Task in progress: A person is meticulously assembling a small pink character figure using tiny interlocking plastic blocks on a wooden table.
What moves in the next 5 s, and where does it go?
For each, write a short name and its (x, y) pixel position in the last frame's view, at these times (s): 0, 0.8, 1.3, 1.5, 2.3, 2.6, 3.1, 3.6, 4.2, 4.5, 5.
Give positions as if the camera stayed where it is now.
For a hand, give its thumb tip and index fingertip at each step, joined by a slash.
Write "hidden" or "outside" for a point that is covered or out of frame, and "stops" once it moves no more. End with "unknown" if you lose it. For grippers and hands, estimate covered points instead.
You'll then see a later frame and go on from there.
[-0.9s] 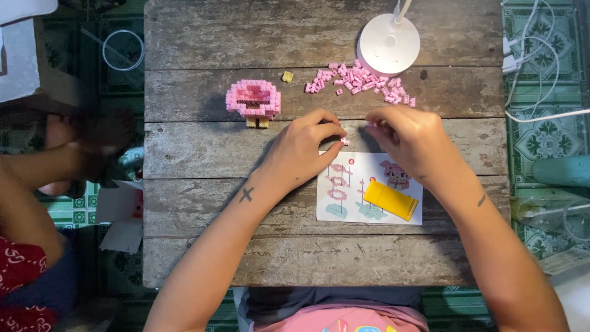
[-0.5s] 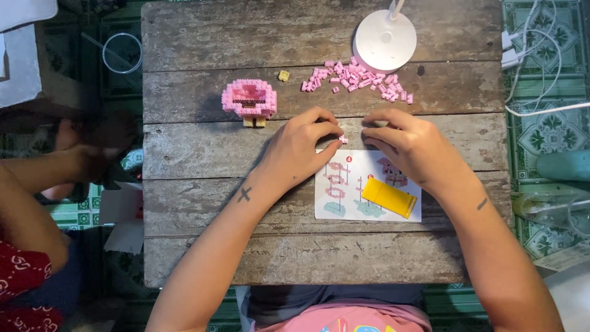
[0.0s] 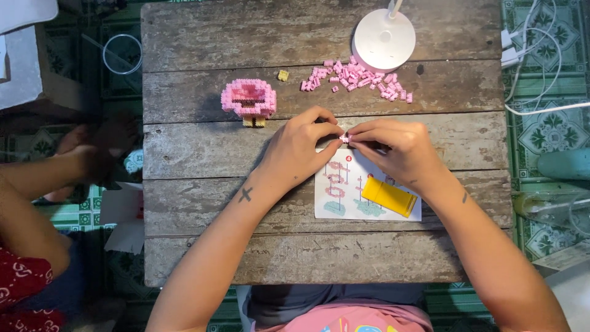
right hand: (354, 144)/(352, 141) (354, 143)/(352, 141) (356, 141)/(353, 138) (358, 90)/(361, 86) (362, 121)/(359, 118) (361, 129)/(355, 126) (355, 129)/(349, 124) (353, 129)/(348, 126) (352, 90)/(353, 86) (352, 89)/(354, 87) (367, 131)/(360, 128)

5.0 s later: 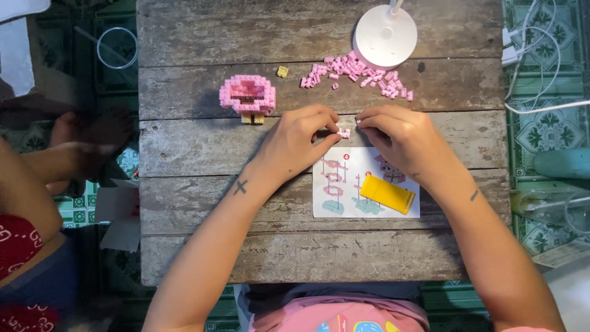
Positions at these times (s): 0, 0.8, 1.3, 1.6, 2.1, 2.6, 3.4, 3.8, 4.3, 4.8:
right hand: (367, 129)/(361, 126) (358, 130)/(355, 129) (380, 117)/(369, 116) (418, 71)/(419, 59) (384, 123)/(377, 118) (387, 120)/(382, 119) (365, 136)/(363, 131) (367, 139)/(362, 135) (360, 132)/(363, 131) (360, 133)/(363, 134)

